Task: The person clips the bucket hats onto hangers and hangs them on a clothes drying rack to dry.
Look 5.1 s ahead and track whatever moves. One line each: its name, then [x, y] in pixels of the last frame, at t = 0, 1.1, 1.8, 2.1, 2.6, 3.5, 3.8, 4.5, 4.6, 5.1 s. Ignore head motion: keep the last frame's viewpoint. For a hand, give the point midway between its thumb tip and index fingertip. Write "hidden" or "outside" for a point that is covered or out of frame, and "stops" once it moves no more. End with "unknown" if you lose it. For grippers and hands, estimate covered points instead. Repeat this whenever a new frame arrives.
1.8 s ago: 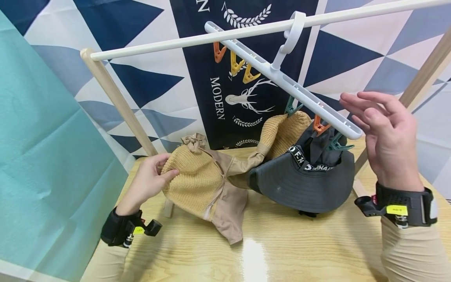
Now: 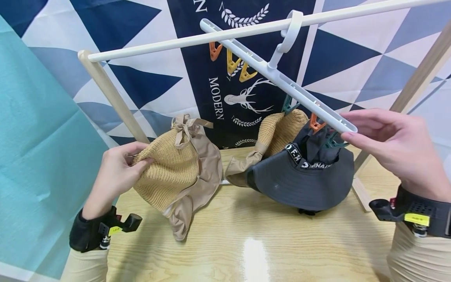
straw bucket hat with beige brim: [179, 172] [179, 173] [180, 173] [179, 171] [182, 163] [186, 180] [188, 187] [197, 206] [200, 209] [220, 208]
pale blue clip hanger: [271, 70] [264, 75] [264, 78] [264, 77] [264, 74] stops
left hand: [161, 155] [162, 155] [163, 155] [161, 154] [151, 150] [148, 162] [153, 167] [165, 176] [168, 176] [187, 176]
right hand: [351, 128] [351, 112] [356, 104] [358, 105] [354, 110] [355, 109] [373, 101] [364, 113] [360, 117] [337, 137]

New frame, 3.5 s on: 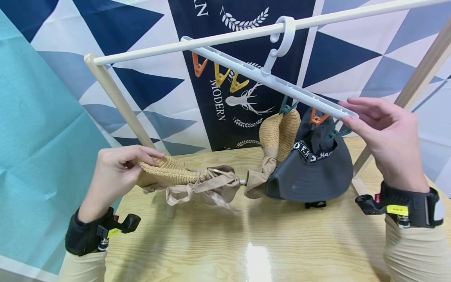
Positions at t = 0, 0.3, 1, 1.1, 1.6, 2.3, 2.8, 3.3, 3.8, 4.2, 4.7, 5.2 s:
straw bucket hat with beige brim: [189, 180] [191, 187] [199, 206] [203, 209] [222, 207] [232, 201] [236, 201] [242, 199] [245, 195] [249, 197] [253, 199] [258, 195]
left hand: [152, 163] [156, 168] [168, 177] [172, 177] [189, 177] [200, 174] [204, 173] [213, 175] [222, 171] [224, 172] [227, 170] [211, 163]
right hand: [354, 110] [371, 102] [362, 114] [359, 118] [336, 138] [325, 162] [305, 192] [284, 194] [273, 196] [283, 192] [292, 190] [312, 185]

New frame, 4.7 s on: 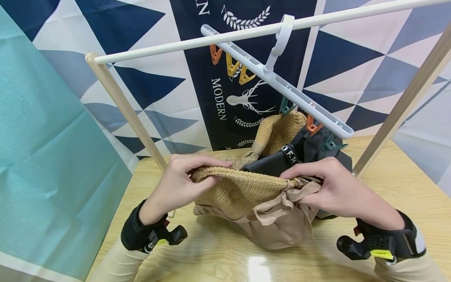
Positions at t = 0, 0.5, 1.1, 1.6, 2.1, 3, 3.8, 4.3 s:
straw bucket hat with beige brim: [256, 199] [262, 195] [263, 184] [263, 175] [266, 172] [262, 174] [256, 189] [256, 198]
left hand: [230, 170] [215, 163] [214, 158] [209, 158] [219, 167] [219, 178] [214, 187] [209, 187]
right hand: [296, 189] [315, 184] [323, 174] [327, 166] [330, 159] [322, 163] [322, 169] [312, 172]

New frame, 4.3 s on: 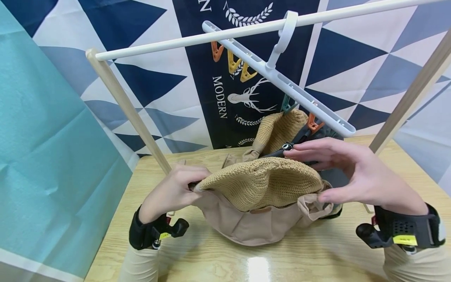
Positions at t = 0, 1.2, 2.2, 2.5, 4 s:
straw bucket hat with beige brim: [257, 197] [263, 198] [270, 191] [270, 182] [261, 167]
left hand: [210, 186] [219, 185] [200, 179] [184, 174] unknown
right hand: [314, 172] [297, 176] [314, 165] [322, 160] [320, 145]

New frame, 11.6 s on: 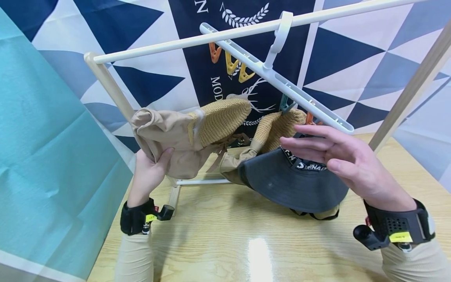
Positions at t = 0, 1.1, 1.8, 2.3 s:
right hand: [318, 140] [376, 116] [346, 127] unknown

